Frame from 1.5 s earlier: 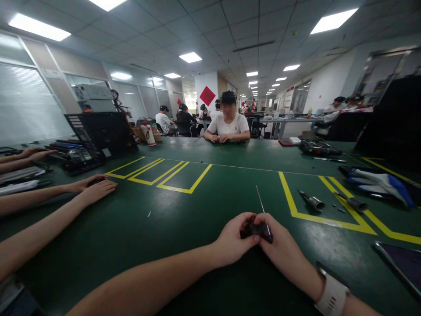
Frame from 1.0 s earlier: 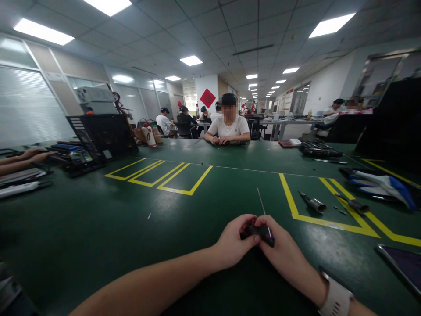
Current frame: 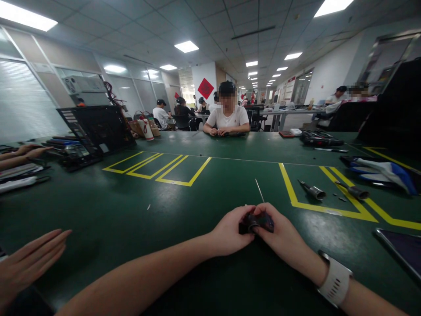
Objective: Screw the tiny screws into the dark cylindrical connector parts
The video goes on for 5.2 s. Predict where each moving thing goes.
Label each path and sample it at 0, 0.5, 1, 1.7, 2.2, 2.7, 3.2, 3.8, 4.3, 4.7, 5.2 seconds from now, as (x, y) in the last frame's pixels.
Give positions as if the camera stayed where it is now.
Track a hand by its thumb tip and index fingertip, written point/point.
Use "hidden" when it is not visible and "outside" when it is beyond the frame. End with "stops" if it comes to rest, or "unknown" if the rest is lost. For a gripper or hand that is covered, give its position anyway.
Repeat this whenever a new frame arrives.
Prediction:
dark cylindrical metal connector: (247, 225) (244, 227) (242, 221) (242, 223) stops
purple-handled screwdriver: (266, 213) (264, 214) (296, 215) (278, 242) (275, 227) (278, 234) (276, 241) (274, 239) (273, 242) (276, 241) (278, 244)
left hand: (255, 240)/(261, 211) (247, 239)/(253, 209) (245, 233)/(249, 210) (247, 239)/(247, 215) (246, 236)/(246, 213) (243, 235)/(245, 214) (244, 235)/(246, 214) (244, 235)/(247, 215) (244, 235)/(247, 214) (243, 234)/(249, 215) (240, 232)/(248, 218)
right hand: (256, 226)/(253, 219) (254, 229)/(247, 213) (295, 207)/(279, 206) (264, 238)/(263, 252) (273, 219)/(267, 223) (270, 227)/(267, 233) (264, 237)/(263, 249) (262, 237)/(257, 245) (262, 240)/(261, 253) (264, 238)/(262, 250) (265, 239)/(265, 254)

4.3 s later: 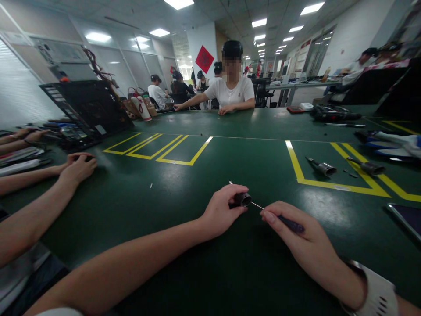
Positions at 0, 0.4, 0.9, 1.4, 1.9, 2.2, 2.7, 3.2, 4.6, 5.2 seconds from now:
purple-handled screwdriver: (278, 217) (280, 216) (282, 219) (282, 218) (279, 207) (280, 206) (278, 213) (282, 208) (279, 216) (277, 210)
right hand: (266, 215)/(264, 227) (268, 213)/(265, 224) (269, 214)/(268, 228) (269, 215)/(264, 224) (271, 202)/(264, 204) (277, 197)/(272, 203) (266, 213)/(261, 217) (274, 204)/(268, 208) (266, 213)/(259, 215) (266, 209)/(258, 209)

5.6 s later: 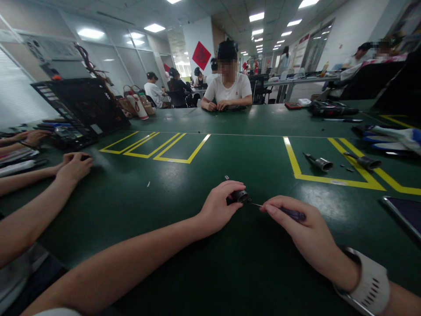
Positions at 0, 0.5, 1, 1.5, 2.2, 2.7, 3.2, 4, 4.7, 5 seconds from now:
dark cylindrical metal connector: (238, 196) (238, 192) (239, 190) (239, 183) (245, 183) (245, 184) (245, 187) (244, 187) (240, 185) (240, 183)
purple-handled screwdriver: (278, 210) (281, 207) (279, 206) (275, 200) (292, 198) (278, 201) (280, 198) (279, 195) (287, 195) (286, 195)
left hand: (241, 205)/(247, 188) (242, 203)/(243, 185) (246, 202)/(244, 182) (244, 194)/(243, 176) (251, 194)/(249, 176) (251, 195)/(250, 176) (251, 198)/(251, 180) (249, 198)/(251, 181) (244, 195)/(246, 177) (244, 195)/(246, 175)
right hand: (267, 207)/(261, 213) (270, 203)/(265, 210) (269, 202)/(264, 207) (267, 198)/(263, 202) (284, 193)/(278, 198) (271, 200)/(262, 198) (274, 193)/(266, 195) (277, 188)/(269, 191) (286, 187)/(282, 191) (284, 187)/(278, 191)

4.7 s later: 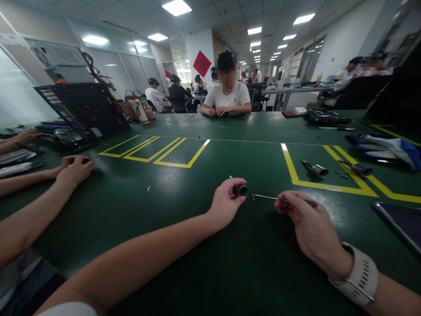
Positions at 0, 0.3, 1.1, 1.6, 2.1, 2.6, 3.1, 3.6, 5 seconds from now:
dark cylindrical metal connector: (240, 190) (240, 188) (241, 189) (241, 189) (242, 190) (230, 179) (231, 181) (236, 184) (242, 189)
purple-handled screwdriver: (285, 200) (285, 200) (279, 204) (285, 204) (283, 206) (267, 198) (278, 202) (280, 202) (272, 210)
left hand: (244, 200)/(246, 182) (244, 199)/(245, 181) (243, 199)/(247, 183) (244, 199)/(246, 182) (246, 201)/(248, 183) (238, 186)/(232, 172) (238, 188)/(234, 174) (243, 193)/(240, 176) (246, 195)/(247, 179)
right hand: (285, 192)/(281, 196) (283, 193)/(277, 196) (273, 199)/(267, 203) (281, 199)/(274, 204) (277, 199)/(271, 206) (260, 203)/(256, 195) (273, 200)/(265, 198) (276, 195)/(271, 202) (265, 215)/(257, 207)

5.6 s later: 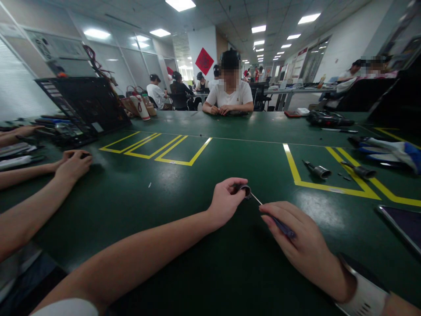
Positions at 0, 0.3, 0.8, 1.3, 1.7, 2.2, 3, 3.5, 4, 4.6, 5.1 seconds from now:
purple-handled screwdriver: (272, 216) (274, 217) (278, 201) (284, 207) (279, 206) (271, 210) (271, 215) stops
right hand: (266, 221)/(257, 211) (268, 222)/(260, 213) (275, 195)/(268, 199) (279, 199)/(276, 212) (274, 208)/(265, 202) (267, 215)/(257, 209) stops

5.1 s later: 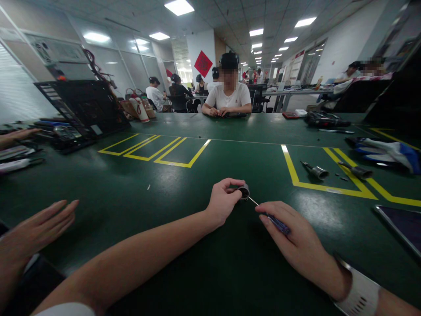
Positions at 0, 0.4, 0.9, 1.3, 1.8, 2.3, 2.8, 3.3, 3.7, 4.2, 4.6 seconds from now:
purple-handled screwdriver: (268, 215) (267, 218) (268, 217) (268, 217) (268, 216) (276, 204) (274, 206) (282, 209) (279, 205) (275, 210) (273, 215)
tiny dark screw: (246, 199) (246, 199) (246, 199) (246, 199) (246, 199) (246, 199) (247, 199) (250, 197) (248, 186) hidden hidden
left hand: (244, 192)/(245, 185) (244, 195)/(246, 186) (243, 195)/(245, 186) (243, 194)/(246, 185) (244, 193)/(245, 186) (240, 188)/(239, 177) (243, 190)/(240, 176) (247, 192)/(243, 176) (248, 193)/(249, 178) (249, 193)/(249, 181) (245, 191)/(249, 183)
right hand: (265, 219)/(254, 211) (263, 221)/(252, 213) (264, 221)/(253, 214) (264, 221)/(254, 214) (265, 221)/(254, 214) (274, 199)/(267, 203) (271, 203)/(265, 209) (277, 207)/(270, 212) (276, 207)/(267, 204) (270, 213)/(261, 206) (269, 218)/(258, 211)

